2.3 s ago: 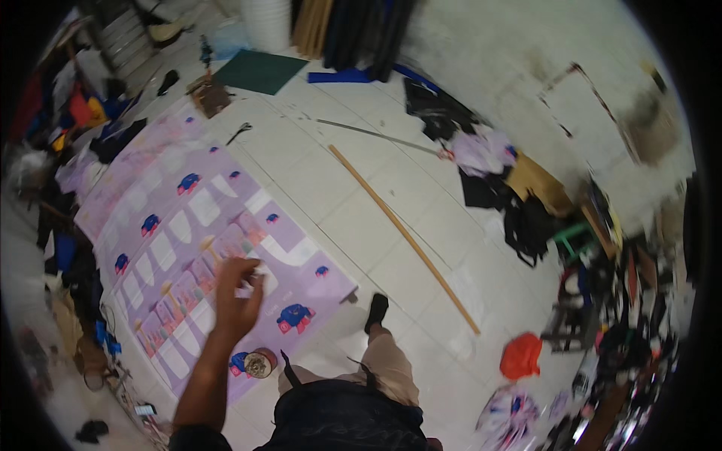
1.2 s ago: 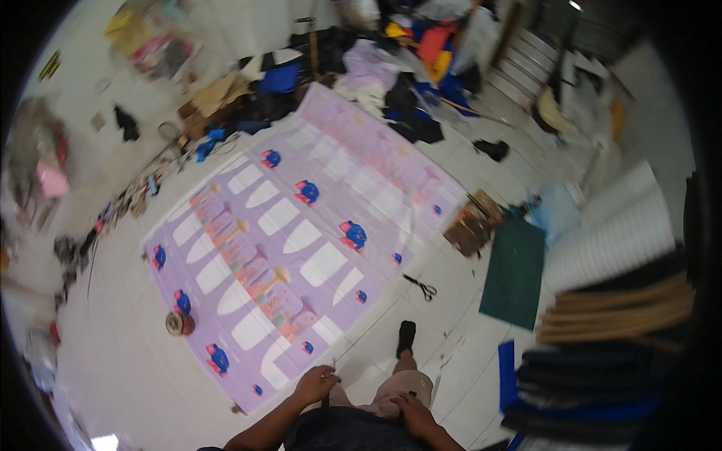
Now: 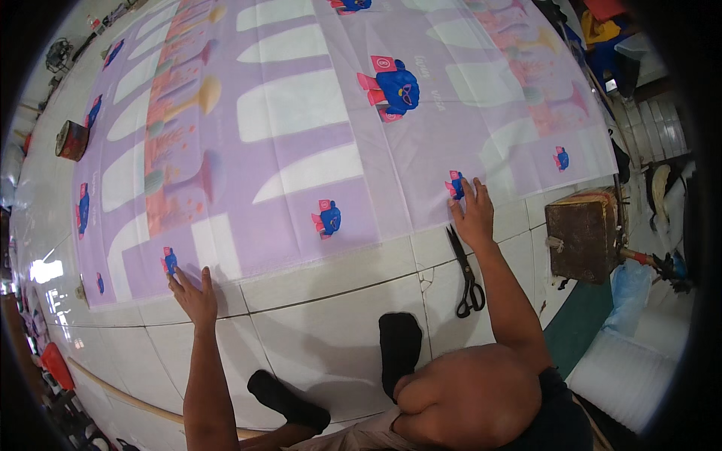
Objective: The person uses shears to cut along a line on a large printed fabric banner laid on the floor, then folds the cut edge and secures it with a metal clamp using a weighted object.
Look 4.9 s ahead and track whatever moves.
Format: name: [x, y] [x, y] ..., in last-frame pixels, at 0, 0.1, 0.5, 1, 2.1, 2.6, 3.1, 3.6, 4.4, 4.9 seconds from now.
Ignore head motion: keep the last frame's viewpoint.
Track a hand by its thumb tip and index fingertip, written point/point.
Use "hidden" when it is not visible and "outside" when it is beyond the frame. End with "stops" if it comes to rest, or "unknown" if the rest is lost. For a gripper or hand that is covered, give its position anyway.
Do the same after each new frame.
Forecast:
long cardboard tube: [141, 404] [141, 404] [141, 404] [141, 404] [141, 404] [141, 404] [141, 404] [141, 404] [29, 249] [123, 171]
purple printed fabric banner: [327, 118] [323, 119] [320, 111] [312, 78] [300, 84] [287, 80] [276, 81] [284, 70] stops
left hand: [203, 270]/[172, 267] [203, 272]/[172, 270] [206, 275]/[176, 271] [212, 278]/[181, 272] [219, 277]/[188, 272] [225, 273]/[192, 267] [222, 263]/[201, 255] [197, 403]/[191, 412] [119, 285]/[119, 288] [213, 240]/[206, 249]
right hand: [449, 201]/[461, 179] [446, 202]/[459, 180] [450, 211]/[463, 189] [452, 211]/[468, 191] [386, 252]/[389, 222] [390, 250]/[393, 222] [390, 249]/[393, 220] [388, 249]/[391, 220] [381, 249]/[389, 217] [382, 254]/[391, 220]

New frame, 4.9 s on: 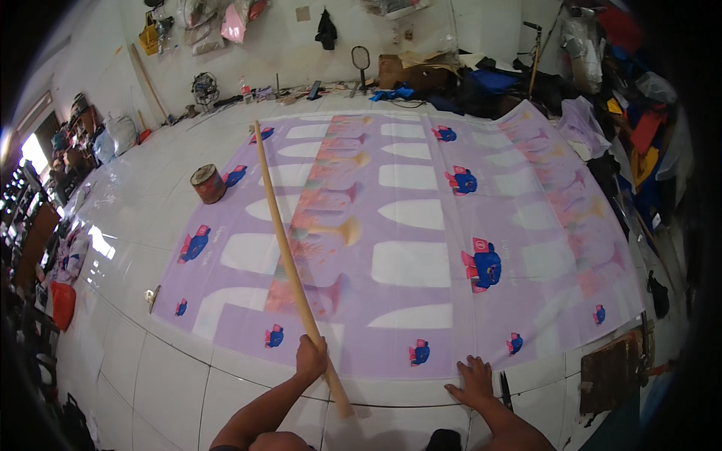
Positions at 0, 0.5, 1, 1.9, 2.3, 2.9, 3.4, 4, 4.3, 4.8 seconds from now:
long cardboard tube: [285, 254] [287, 260] [287, 260] [327, 236] [397, 228] [483, 246] [458, 244] [433, 227] [256, 271] [185, 403]
left hand: [323, 339]/[311, 342] [308, 342]/[292, 338] [290, 352]/[268, 333] unknown
right hand: [447, 388]/[461, 364] [454, 387]/[463, 363] [327, 359]/[341, 330] [373, 356]/[372, 337] [416, 352]/[423, 331] [478, 355]/[489, 335] [460, 358]/[473, 340] [457, 364]/[466, 345] [367, 398]/[369, 380] [343, 408]/[336, 395]

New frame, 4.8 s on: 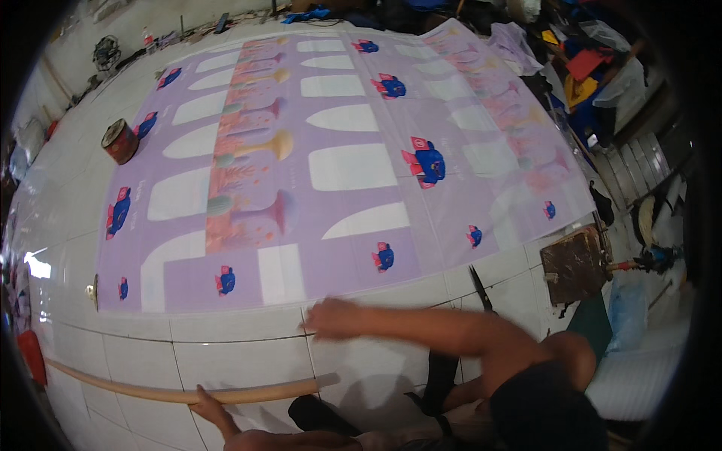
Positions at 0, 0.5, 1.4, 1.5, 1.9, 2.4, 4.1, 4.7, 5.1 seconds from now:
long cardboard tube: [169, 396] [165, 384] [168, 376] stops
black shears: [483, 295] [483, 295] [483, 295] [483, 295] [487, 308] [487, 314] [427, 315] [425, 302] [426, 299]
purple printed fabric banner: [350, 141] [350, 141] [380, 165] [380, 163] [380, 136] [380, 144] [382, 160] stops
left hand: [204, 382]/[201, 390] [187, 380]/[170, 389] [301, 297]/[272, 283] [301, 297]/[273, 283] [402, 299]/[398, 277] [411, 288]/[411, 280] stops
right hand: [327, 340]/[315, 328] [498, 249]/[499, 240] [476, 263]/[481, 249] [477, 263]/[482, 249] [485, 325]/[493, 318] [484, 347]/[492, 335] [421, 335]/[428, 347] [420, 319]/[425, 331] [420, 315]/[425, 327]

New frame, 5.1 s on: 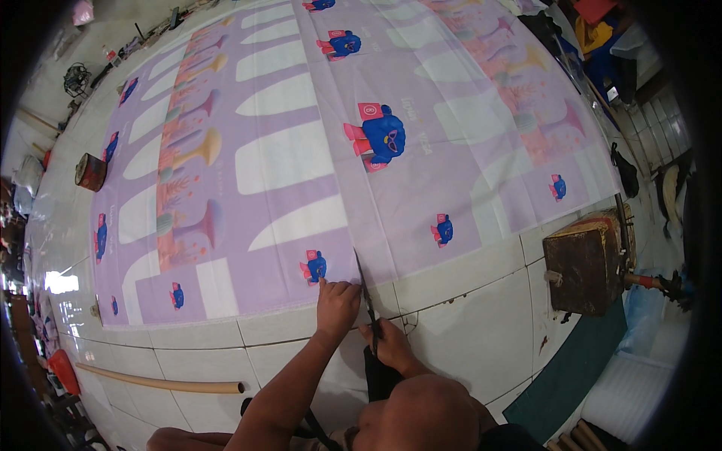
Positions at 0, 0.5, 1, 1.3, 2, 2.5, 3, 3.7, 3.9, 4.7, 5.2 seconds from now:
black shears: [370, 307] [367, 289] [369, 288] [364, 283] [351, 232] [340, 185] [329, 145] [317, 101] stops
purple printed fabric banner: [307, 138] [308, 130] [308, 130] [308, 130] [304, 125] [302, 120] [300, 111] [300, 107] [301, 106] [302, 118] [300, 83]
left hand: [357, 293]/[358, 287] [358, 303]/[358, 286] [370, 315]/[365, 286] [366, 312]/[365, 287] [374, 315]/[366, 289] [376, 317]/[370, 287] [378, 320]/[372, 291] [379, 324]/[374, 296] [378, 325]/[373, 297] [331, 163]/[304, 142] [338, 177]/[310, 157]
right hand: [362, 326]/[375, 335] [360, 313]/[374, 325] [366, 311]/[377, 324] [357, 306]/[370, 317] [342, 250]/[358, 268] [329, 202]/[347, 223] [319, 156]/[333, 181] [307, 105]/[320, 127] [306, 104]/[319, 126] [309, 109]/[321, 131] [312, 116]/[325, 131]

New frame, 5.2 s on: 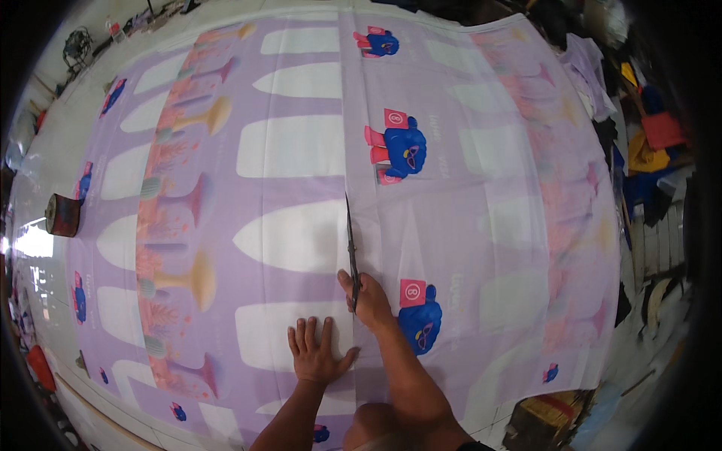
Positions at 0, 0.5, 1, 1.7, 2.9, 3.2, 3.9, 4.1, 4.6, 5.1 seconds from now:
black shears: [352, 250] [355, 253] [356, 254] [355, 228] [354, 176] [354, 172] [351, 148] [350, 137] [349, 126] [348, 114]
left hand: [356, 349]/[328, 320] [358, 357]/[331, 330] [358, 359]/[331, 331] stops
right hand: [342, 273]/[353, 290] [344, 279]/[352, 295] [343, 279]/[353, 295] [342, 251]/[352, 274] [343, 193]/[356, 217] [342, 191]/[355, 214] [337, 161]/[349, 186] [336, 145]/[349, 172] [336, 130]/[348, 156] [335, 118]/[345, 144]

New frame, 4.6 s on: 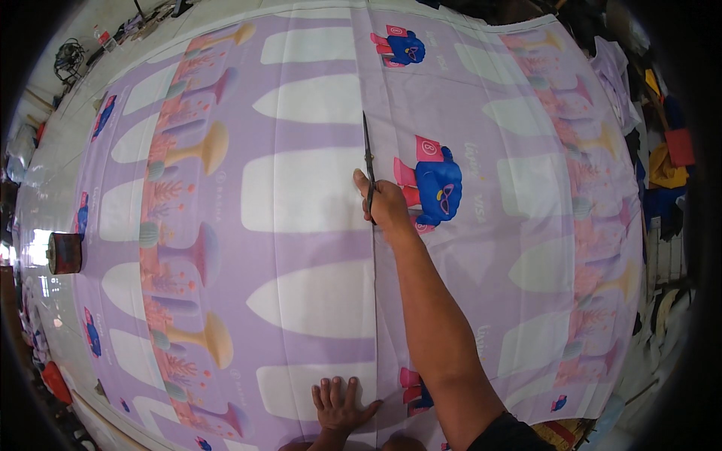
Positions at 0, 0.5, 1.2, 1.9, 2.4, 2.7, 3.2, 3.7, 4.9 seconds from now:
black shears: [369, 162] [367, 145] [366, 146] [366, 141] [366, 142] [363, 122] [363, 112] [361, 83] [358, 51]
purple printed fabric banner: [350, 240] [350, 244] [351, 221] [350, 187] [348, 186] [348, 183] [347, 182] [347, 180] [348, 173]
left hand: [376, 401]/[352, 381] [375, 404]/[349, 382] [361, 207]/[336, 165] [366, 221]/[338, 176] [364, 224]/[337, 178] [367, 225]/[338, 178] [368, 226]/[337, 179] [369, 226]/[338, 181] [370, 232]/[340, 187]
right hand: [355, 170]/[368, 199] [351, 152]/[364, 182] [353, 162]/[364, 191] [356, 157]/[365, 186] [355, 160]/[366, 189] [353, 137]/[364, 163] [352, 127]/[365, 151] [348, 91]/[362, 116] [347, 52]/[355, 75]

